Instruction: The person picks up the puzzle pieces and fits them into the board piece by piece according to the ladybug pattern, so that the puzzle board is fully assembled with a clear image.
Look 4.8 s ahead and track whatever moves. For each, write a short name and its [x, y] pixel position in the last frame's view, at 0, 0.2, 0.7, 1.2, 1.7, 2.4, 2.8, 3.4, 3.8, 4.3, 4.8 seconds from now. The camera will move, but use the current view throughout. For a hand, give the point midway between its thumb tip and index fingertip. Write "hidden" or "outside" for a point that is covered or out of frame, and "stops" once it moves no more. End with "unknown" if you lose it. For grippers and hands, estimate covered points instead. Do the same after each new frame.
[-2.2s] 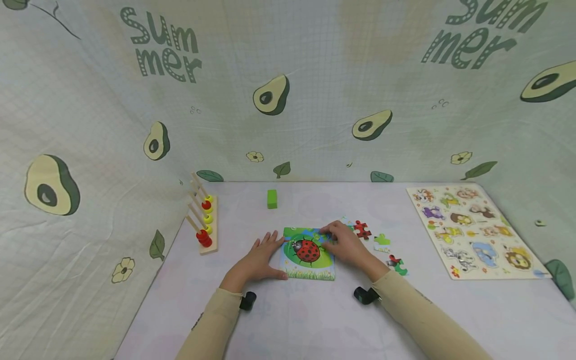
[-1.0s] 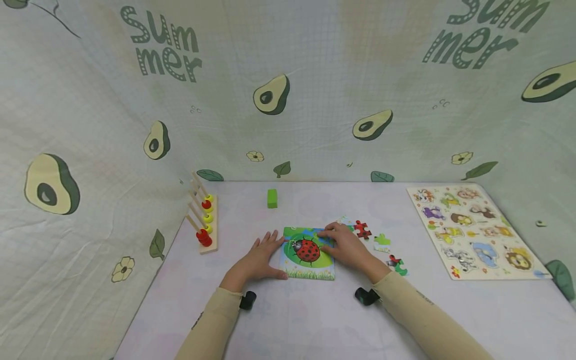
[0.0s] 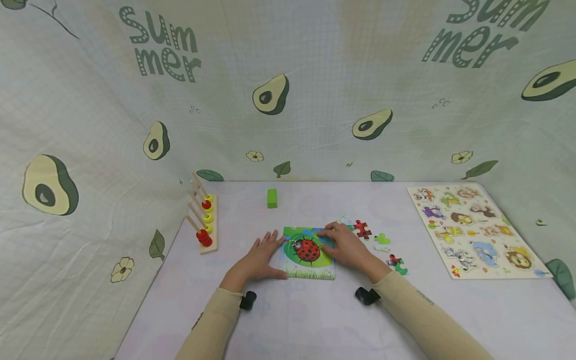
right hand: [321, 244] [322, 244] [334, 242] [353, 244] [368, 243] [387, 244] [393, 247] [395, 264] [396, 268] [399, 261] [401, 259]

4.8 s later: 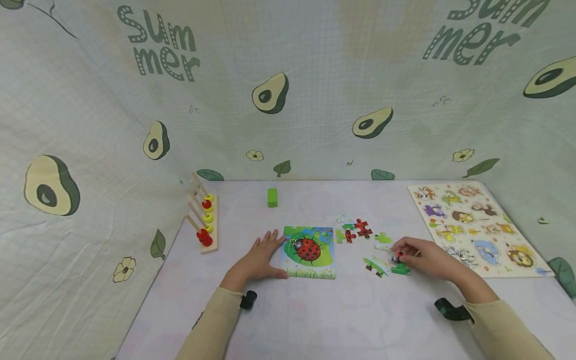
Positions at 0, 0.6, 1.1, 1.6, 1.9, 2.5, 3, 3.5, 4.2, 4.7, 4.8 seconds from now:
green puzzle piece with ladybug head: [400, 263] [386, 252] [369, 244] [355, 244] [348, 244] [331, 245] [317, 243] [304, 245] [294, 246] stops
right hand: [401, 258] [390, 245] [378, 242] [363, 245] [355, 246] [336, 247] [324, 247] [310, 249] [297, 250] stops

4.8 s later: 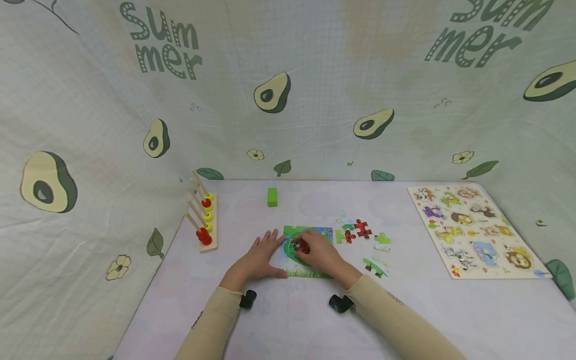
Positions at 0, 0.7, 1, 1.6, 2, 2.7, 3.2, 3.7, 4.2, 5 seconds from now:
right hand: [295, 251] [291, 253] [292, 253] [292, 253] [292, 253] [296, 252] [307, 249] [323, 245] [347, 238] [364, 229]

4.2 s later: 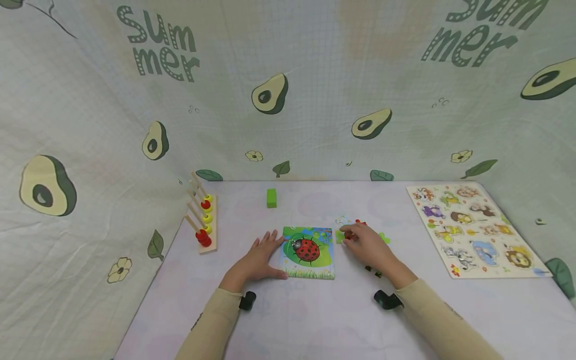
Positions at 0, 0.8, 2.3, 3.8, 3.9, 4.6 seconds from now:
red puzzle piece with black spots: [360, 223] [362, 228] [362, 228] [336, 240] [331, 241] [312, 244]
right hand: [346, 238] [363, 229] [368, 226] [341, 240] [336, 241] [317, 245]

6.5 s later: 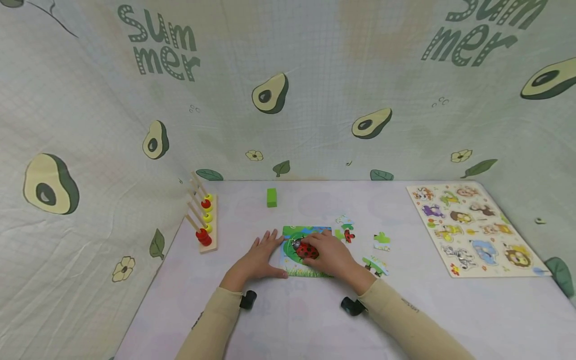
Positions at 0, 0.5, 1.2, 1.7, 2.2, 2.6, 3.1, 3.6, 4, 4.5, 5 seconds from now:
right hand: [303, 255] [304, 257] [304, 256] [305, 255] [317, 252] [334, 248] [354, 245] [355, 239] [350, 238] stops

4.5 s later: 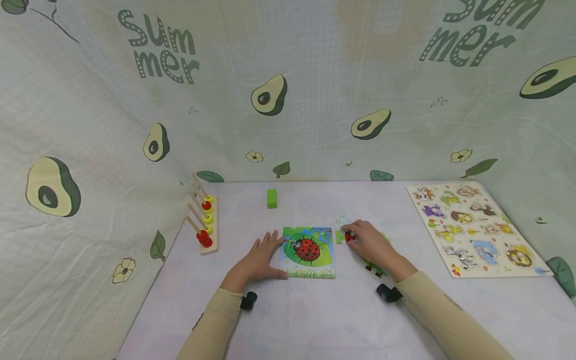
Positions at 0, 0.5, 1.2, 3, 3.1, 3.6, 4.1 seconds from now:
light green and red puzzle piece: [345, 237] [346, 238] [349, 238] [335, 244] [332, 244] [324, 247] [322, 249]
right hand: [348, 239] [348, 239] [346, 239] [341, 242] [339, 242] [330, 248] [326, 250]

